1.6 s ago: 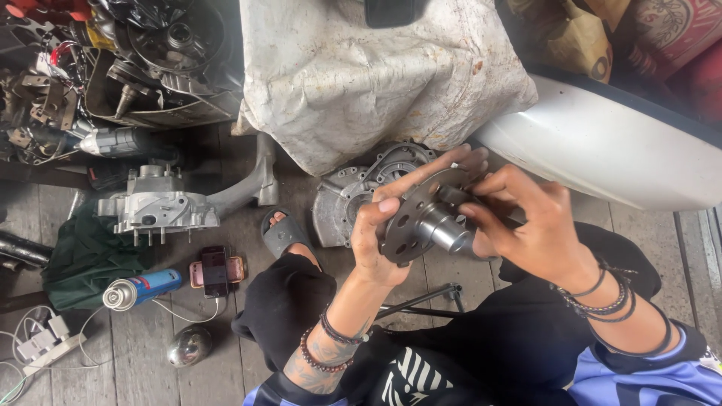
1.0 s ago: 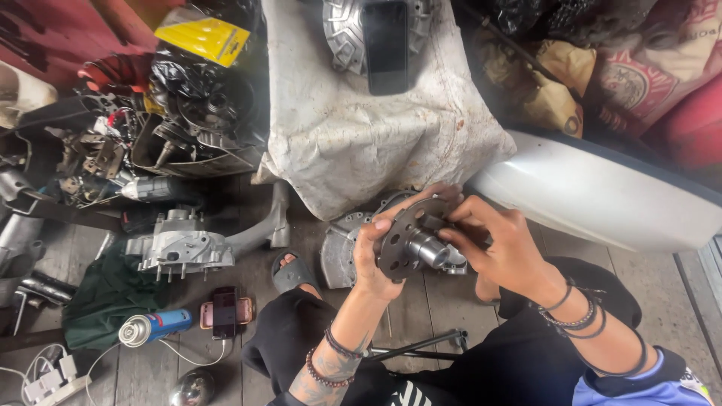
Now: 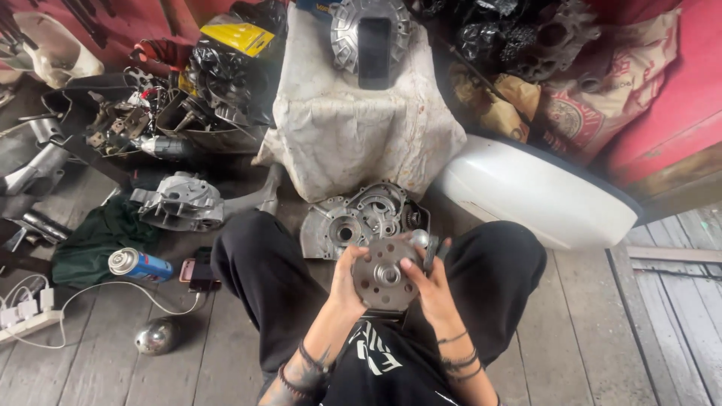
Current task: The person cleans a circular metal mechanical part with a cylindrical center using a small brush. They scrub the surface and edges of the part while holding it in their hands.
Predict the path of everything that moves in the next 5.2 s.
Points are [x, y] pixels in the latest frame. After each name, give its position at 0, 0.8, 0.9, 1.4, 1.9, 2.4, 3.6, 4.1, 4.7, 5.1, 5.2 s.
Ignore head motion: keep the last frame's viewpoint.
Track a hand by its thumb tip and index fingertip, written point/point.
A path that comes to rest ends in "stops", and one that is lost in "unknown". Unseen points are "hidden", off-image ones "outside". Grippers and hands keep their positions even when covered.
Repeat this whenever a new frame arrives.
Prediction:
round perforated metal disc with cylindrical hub: [387, 274] [388, 306] [393, 307] [446, 334] [483, 348] [484, 342] [467, 334] [468, 333] [464, 332] stops
small dark gray brush: [430, 254] [437, 291] [444, 298] outside [576, 382] [551, 369] [542, 364] [537, 362] [525, 361] [519, 357] [526, 355]
left hand: [373, 240]/[382, 250] [364, 283]/[388, 281] [371, 285]/[391, 286] [441, 303]/[449, 292] [486, 330]/[479, 315] [480, 347]/[502, 325] [469, 343]/[487, 320] [469, 342]/[486, 320] [471, 338]/[486, 318] [466, 339]/[481, 319] [466, 342]/[482, 321]
right hand: [390, 247]/[404, 237] [442, 292]/[443, 286] [445, 298]/[441, 304] outside/[541, 374] [574, 388]/[544, 365] [551, 376]/[532, 363] [540, 359]/[529, 360] [536, 357]/[524, 356] [525, 358]/[505, 354] [519, 356]/[500, 349] [526, 351]/[508, 343]

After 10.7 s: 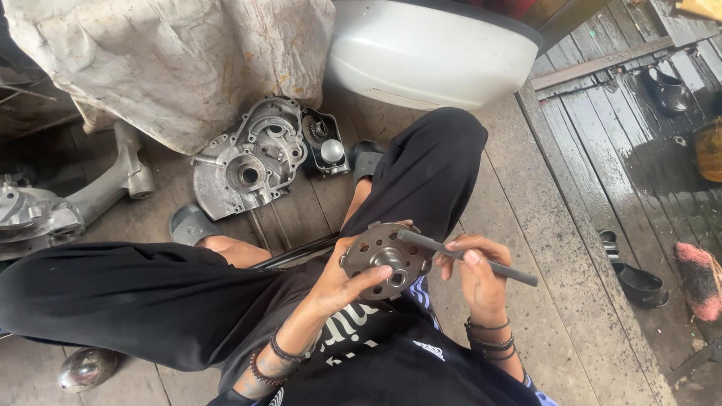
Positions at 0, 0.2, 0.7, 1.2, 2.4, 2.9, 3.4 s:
right hand: [467, 254]/[447, 249] [454, 258]/[436, 254] [468, 252]/[448, 248] [464, 255]/[443, 250] [469, 253]/[448, 248] [459, 257]/[438, 253] [452, 255]/[435, 253]

